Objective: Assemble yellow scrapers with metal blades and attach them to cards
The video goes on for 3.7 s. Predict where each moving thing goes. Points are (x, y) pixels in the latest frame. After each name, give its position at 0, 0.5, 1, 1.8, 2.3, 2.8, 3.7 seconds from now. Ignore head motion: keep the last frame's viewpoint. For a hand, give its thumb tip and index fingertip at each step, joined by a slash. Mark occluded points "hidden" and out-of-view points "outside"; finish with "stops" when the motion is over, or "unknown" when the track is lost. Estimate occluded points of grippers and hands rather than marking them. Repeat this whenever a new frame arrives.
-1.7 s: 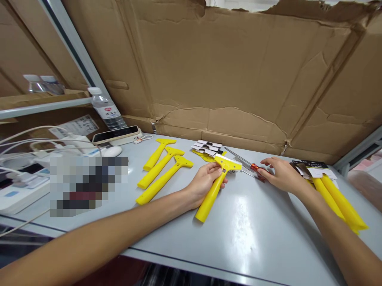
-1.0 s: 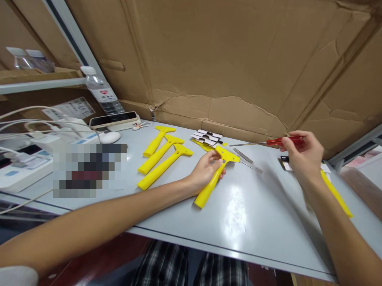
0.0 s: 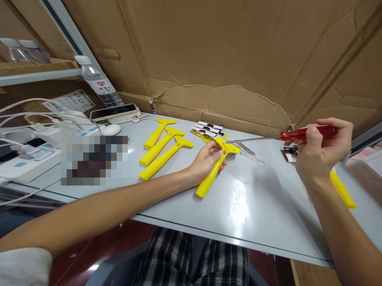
red-handled screwdriver: (285, 137) (283, 137) (284, 137) (280, 145) (274, 148) (276, 150) (277, 151)
right hand: (310, 130)/(319, 123) (309, 129)/(317, 125) (309, 129)/(317, 125) (296, 141)/(312, 133) (279, 151)/(316, 135) (283, 152)/(319, 133) (275, 153)/(333, 139)

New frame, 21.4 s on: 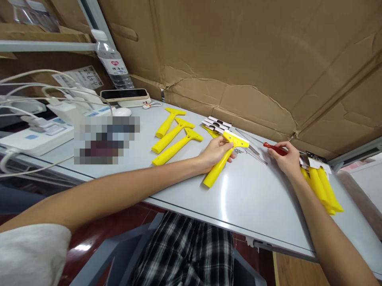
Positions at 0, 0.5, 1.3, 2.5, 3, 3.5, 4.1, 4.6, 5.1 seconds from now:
yellow scraper: (223, 160) (226, 157) (247, 156) (245, 160) (246, 156) (250, 154) (270, 143) (292, 141) (267, 149)
black and white packaging card: (220, 122) (220, 122) (220, 122) (223, 120) (235, 131) (237, 138) (242, 149) (243, 160) (245, 156)
left hand: (234, 143)/(234, 143) (234, 142)/(233, 141) (222, 137)/(225, 128) (216, 116)/(215, 109) (231, 132)/(226, 130) (231, 140)/(231, 139) (228, 149)/(234, 148) (230, 161)/(236, 157) (238, 154)/(240, 150)
right hand: (269, 149)/(274, 148) (263, 150)/(265, 151) (244, 160)/(243, 160) (244, 162)/(242, 162) (246, 157)/(243, 158) (247, 157)/(244, 157) (262, 149)/(260, 148) (281, 141)/(281, 143) (256, 150)/(255, 150)

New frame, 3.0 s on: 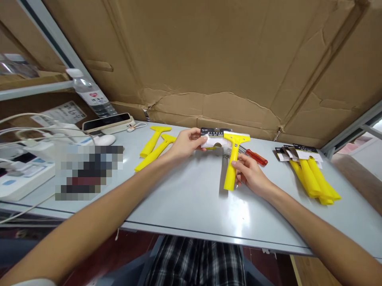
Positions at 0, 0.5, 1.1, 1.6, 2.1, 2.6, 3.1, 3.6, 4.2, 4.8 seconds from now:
yellow scraper: (233, 160) (236, 157) (252, 143) (273, 137) (252, 149) (243, 157) (238, 158) (225, 150) (233, 172) (230, 185)
black and white packaging card: (215, 137) (218, 144) (225, 154) (229, 165) (229, 161) (233, 162) (234, 165) (225, 153) (242, 146) (227, 153)
left hand: (212, 139)/(209, 138) (214, 147)/(215, 146) (212, 157)/(219, 154) (218, 168)/(223, 162) (223, 159)/(225, 155) (226, 160)/(218, 146) (230, 173)/(232, 151) (228, 165)/(230, 155) (227, 194)/(237, 172) (226, 158)/(225, 160)
right hand: (231, 162)/(231, 162) (232, 161)/(233, 161) (245, 150)/(246, 150) (261, 139)/(265, 140) (241, 152)/(242, 152) (232, 165)/(231, 155) (241, 154)/(239, 152) (238, 168)/(237, 144) (250, 147)/(255, 148) (238, 156)/(235, 155)

